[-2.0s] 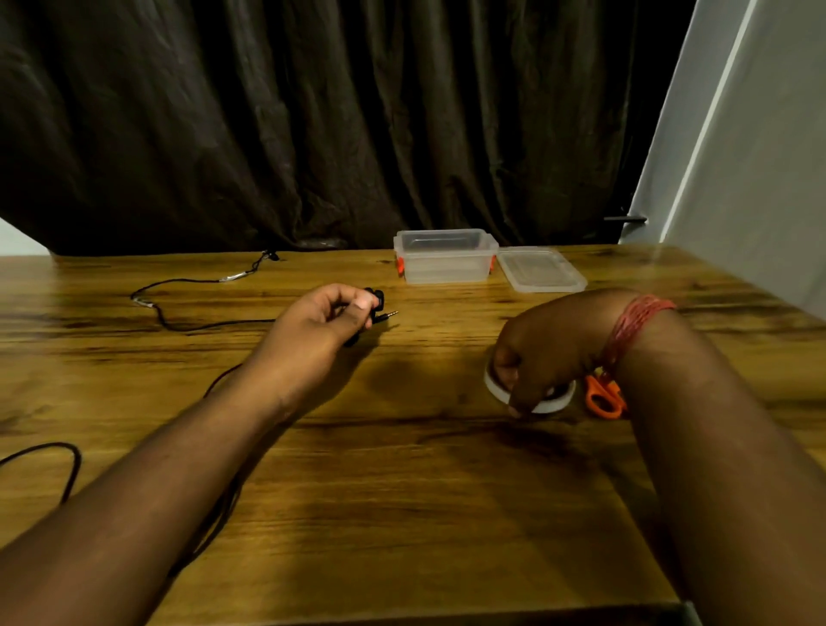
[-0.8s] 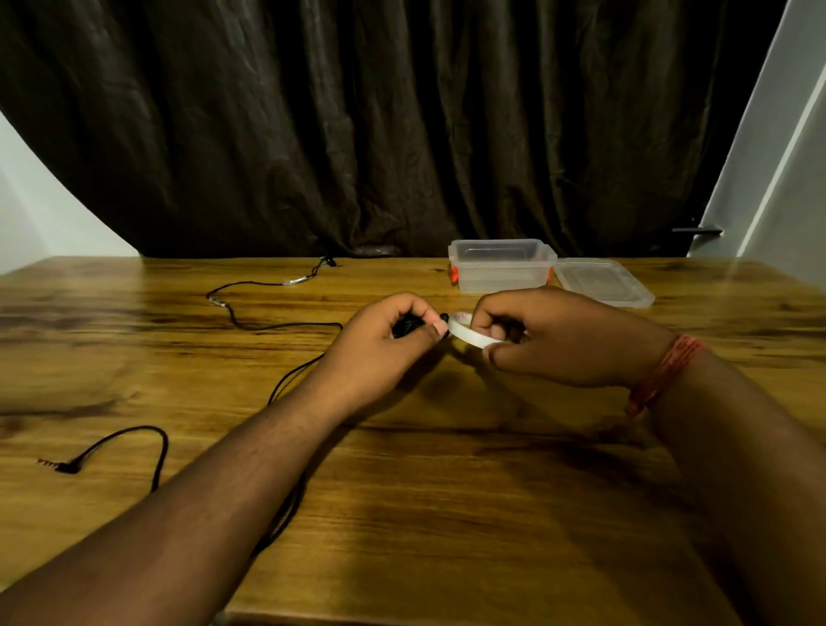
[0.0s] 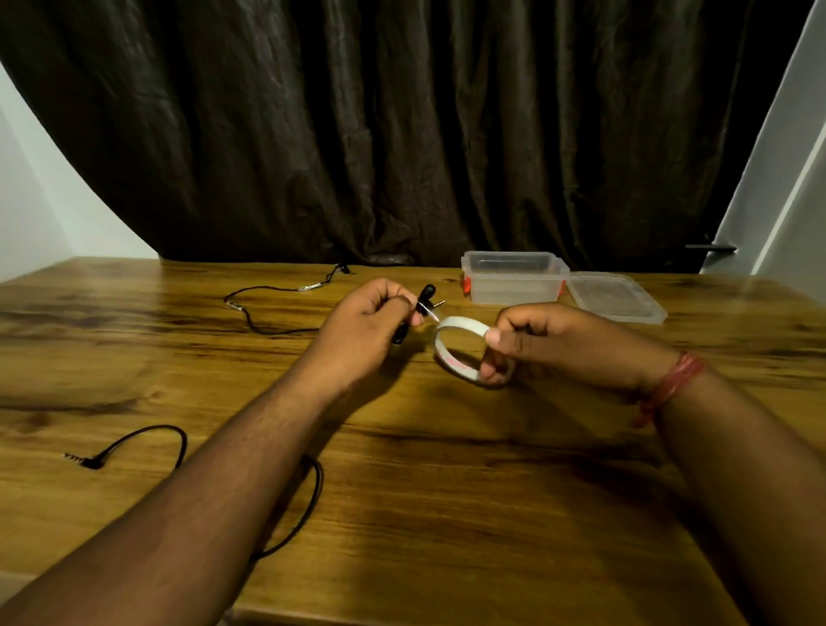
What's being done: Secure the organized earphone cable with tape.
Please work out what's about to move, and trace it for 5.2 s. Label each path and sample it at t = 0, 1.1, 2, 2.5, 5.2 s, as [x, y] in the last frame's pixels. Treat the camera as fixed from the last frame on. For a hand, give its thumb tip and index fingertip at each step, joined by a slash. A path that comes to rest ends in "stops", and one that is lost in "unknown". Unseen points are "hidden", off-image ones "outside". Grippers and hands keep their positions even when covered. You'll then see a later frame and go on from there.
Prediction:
black coiled earphones: [412, 315] [394, 274] [422, 289] [415, 287] [422, 299]
roll of clear tape: [470, 350] [439, 358] [457, 377] [442, 371] [461, 374]
orange-handled scissors: hidden hidden [685, 433] [628, 395] [641, 414]
strip of clear tape: [431, 314] [411, 298] hidden hidden [434, 306]
left hand: [409, 293]/[423, 311] [393, 274]/[399, 282] [418, 278]/[424, 287] [409, 281]/[413, 289] [414, 283]/[424, 295]
right hand: [486, 340]/[486, 364] [462, 372]/[449, 360] [680, 434]/[712, 429] [630, 406]/[659, 395] [638, 419]/[682, 427]

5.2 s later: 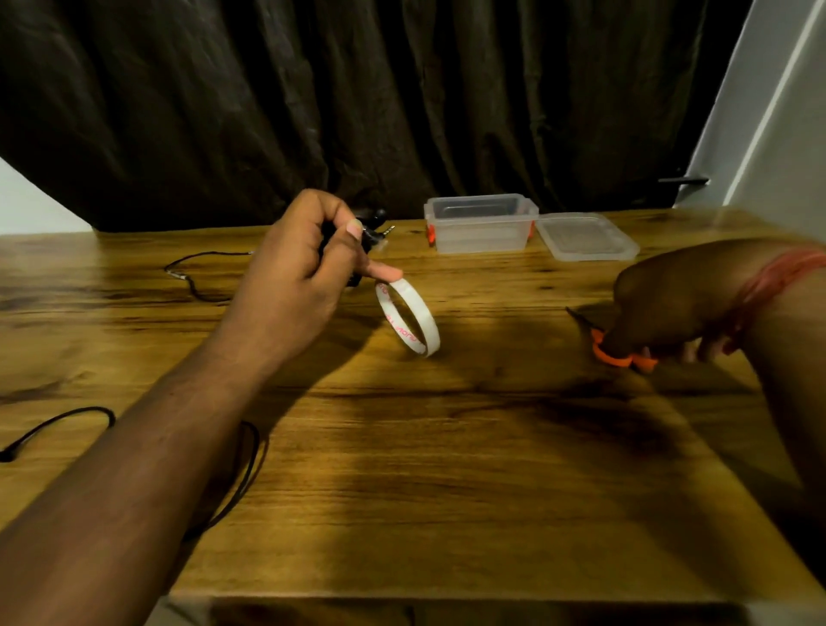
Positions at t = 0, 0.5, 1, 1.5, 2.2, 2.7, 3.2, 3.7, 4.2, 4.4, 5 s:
black coiled earphones: [364, 239] [367, 241] [367, 239] [366, 238] [373, 252] [376, 255] [396, 278] [428, 309] [427, 313] [425, 309] [415, 299]
roll of clear tape: [408, 316] [421, 316] [417, 317] [405, 317] [457, 315] [491, 334] [520, 339] stops
orange-handled scissors: [609, 346] [617, 349] [586, 355] stops
strip of clear tape: [379, 245] [384, 242] [384, 242] [383, 242] [387, 253] [391, 254] [404, 264] [427, 280] [430, 288] [435, 290] [461, 257]
left hand: [355, 221]/[366, 233] [358, 218]/[369, 229] [358, 218]/[369, 229] [354, 221]/[362, 231] [361, 233]/[366, 245] [363, 237]/[369, 250] [380, 253]/[392, 269] [417, 275]/[426, 289] [416, 279]/[426, 293] [411, 279]/[422, 292] [402, 261]/[420, 274]
right hand: [608, 354]/[653, 357] [594, 359]/[643, 359] [600, 352]/[629, 358] [417, 330]/[408, 321] [461, 328]/[471, 333] [486, 350]/[501, 352] [472, 278]/[484, 283] [437, 283]/[432, 282] [438, 301]/[432, 293] [444, 300]/[444, 299] [471, 246]/[465, 250]

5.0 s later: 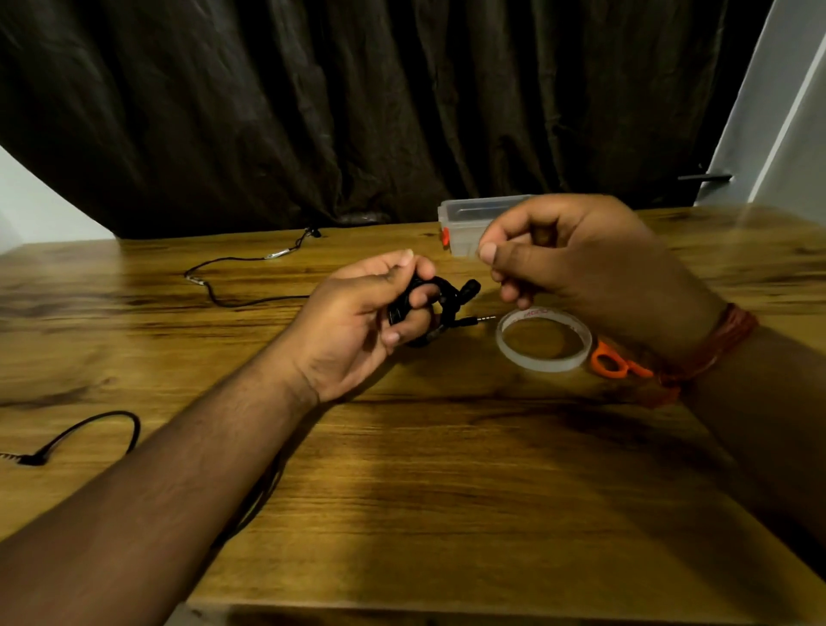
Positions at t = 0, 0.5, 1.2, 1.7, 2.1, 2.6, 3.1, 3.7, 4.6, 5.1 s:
black coiled earphones: [432, 305] [447, 310] [443, 313] [432, 313] [418, 310] [422, 295] [447, 274] [457, 276] [475, 295] [475, 288]
strip of clear tape: [479, 262] hidden hidden hidden hidden hidden hidden [434, 292] hidden hidden
left hand: [418, 267]/[437, 279] [429, 281]/[438, 271] [438, 281]/[445, 287] [433, 266]/[435, 286] [426, 278]/[439, 275] [423, 262]/[436, 261] [424, 250]/[440, 248] [437, 258]/[445, 247] [458, 281]/[464, 264] [467, 267]/[467, 263]
right hand: [489, 251]/[483, 255] [472, 277]/[458, 275] [458, 292]/[445, 291] [447, 312]/[440, 297] [456, 333]/[448, 307] [435, 315]/[434, 301] [452, 315]/[446, 249] [457, 291]/[451, 264] [451, 316]/[453, 276] [457, 295]/[459, 276]

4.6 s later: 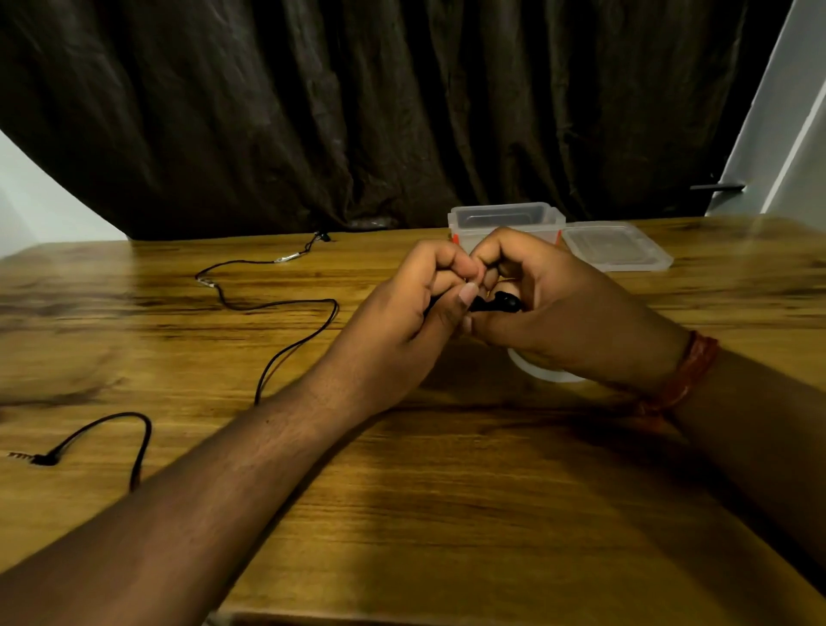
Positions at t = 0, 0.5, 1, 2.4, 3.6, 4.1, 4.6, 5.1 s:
black coiled earphones: [488, 305] [488, 298] [491, 310] [478, 320] [486, 329] stops
left hand: [471, 290]/[478, 274] [480, 276]/[480, 272] [480, 284]/[477, 300] [465, 281]/[463, 295] [479, 279]/[475, 302] stops
right hand: [463, 325]/[466, 285] [470, 304]/[472, 284] [467, 303]/[471, 289] [483, 291]/[456, 292] [471, 315]/[460, 294] [483, 287]/[472, 290] [487, 282]/[480, 292] [494, 279]/[481, 281]

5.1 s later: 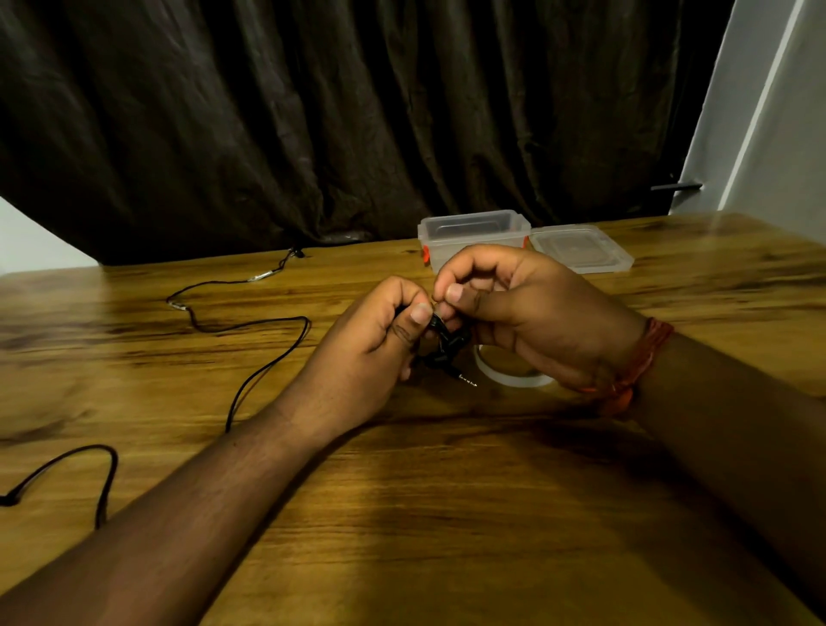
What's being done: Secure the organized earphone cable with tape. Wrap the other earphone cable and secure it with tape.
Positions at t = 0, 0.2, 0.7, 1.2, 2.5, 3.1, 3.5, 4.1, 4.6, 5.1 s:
black coiled earphones: [441, 341] [441, 344] [441, 344] [426, 328] [370, 341] [411, 330] [416, 334] [396, 368] [388, 374] [388, 374]
strip of clear tape: [436, 302] [438, 303] [440, 306] [435, 296] hidden [427, 310] [416, 307] hidden hidden hidden
left hand: [428, 303]/[435, 320] [431, 304]/[433, 325] [435, 312]/[433, 322] [425, 290]/[421, 305] [393, 299]/[397, 288] [420, 295]/[430, 292] [402, 312]/[402, 297] [397, 333]/[405, 337] [380, 298]/[397, 278] [193, 198]/[214, 188]
right hand: [450, 293]/[437, 295] [446, 294]/[438, 298] [445, 296]/[445, 269] [437, 279]/[454, 240] [410, 334]/[376, 302] [430, 316]/[431, 300] [428, 309]/[432, 310] [432, 349]/[404, 347] [483, 296]/[444, 282] [416, 374]/[396, 352]

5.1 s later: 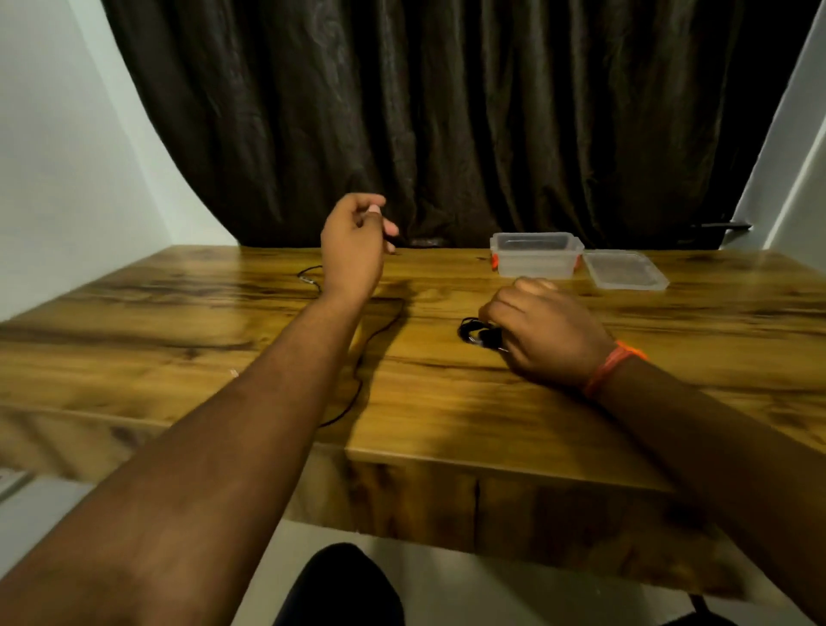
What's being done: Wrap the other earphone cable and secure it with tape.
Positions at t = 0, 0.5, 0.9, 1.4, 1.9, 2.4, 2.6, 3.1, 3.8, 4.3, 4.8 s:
black earphones with silver accents: [387, 325] [344, 345] [391, 325] [362, 313] [403, 297] [420, 282] [402, 277] [422, 287] [428, 278] [410, 269] [434, 292]
left hand: [367, 210]/[380, 205] [302, 247]/[312, 237] [312, 381]/[320, 368] [340, 327]/[345, 333] [404, 292]/[417, 301] [426, 255]/[440, 261] [401, 240]/[413, 230] [430, 268]/[440, 262] [427, 266]/[445, 257] [407, 249]/[416, 238] [434, 281]/[452, 284]
right hand: [490, 334]/[477, 319] [351, 406]/[359, 402] [412, 349]/[415, 351] [364, 307]/[368, 298] [441, 257]/[431, 262] [474, 258]/[458, 251] [429, 285]/[420, 280] [427, 274]/[424, 271] [449, 265]/[441, 271] [412, 300]/[415, 304] [453, 268]/[448, 266]

